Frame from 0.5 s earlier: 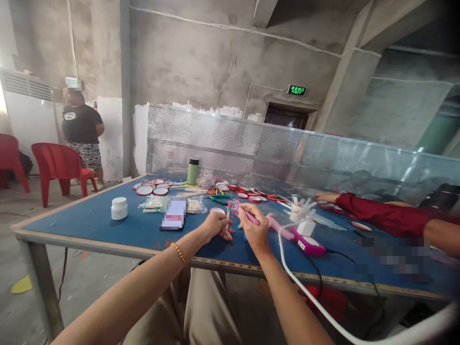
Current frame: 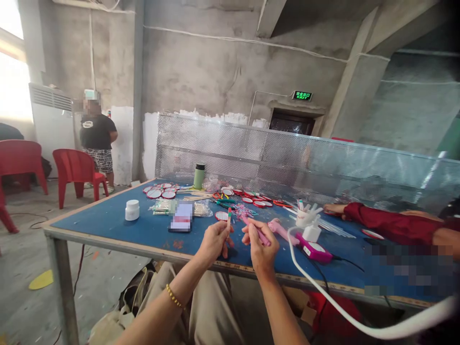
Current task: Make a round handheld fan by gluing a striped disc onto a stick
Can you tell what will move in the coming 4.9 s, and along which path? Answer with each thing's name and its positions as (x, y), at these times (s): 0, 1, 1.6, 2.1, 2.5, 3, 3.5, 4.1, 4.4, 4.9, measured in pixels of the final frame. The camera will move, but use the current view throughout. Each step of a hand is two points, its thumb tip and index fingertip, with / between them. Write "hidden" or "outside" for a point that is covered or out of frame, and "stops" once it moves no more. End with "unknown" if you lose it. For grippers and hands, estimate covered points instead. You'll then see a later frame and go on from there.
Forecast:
pink marker pen: (259, 234) (254, 232) (252, 234) (257, 233) (256, 237) (250, 239) stops
left hand: (233, 226)/(233, 232) (233, 236)/(231, 241) (231, 235)/(232, 239) (231, 236)/(231, 237) (233, 236)/(232, 239) stops
right hand: (250, 223)/(246, 221) (246, 224)/(243, 224) (246, 227)/(242, 227) (248, 226)/(247, 221) (248, 229)/(244, 227) (242, 232)/(239, 231) stops

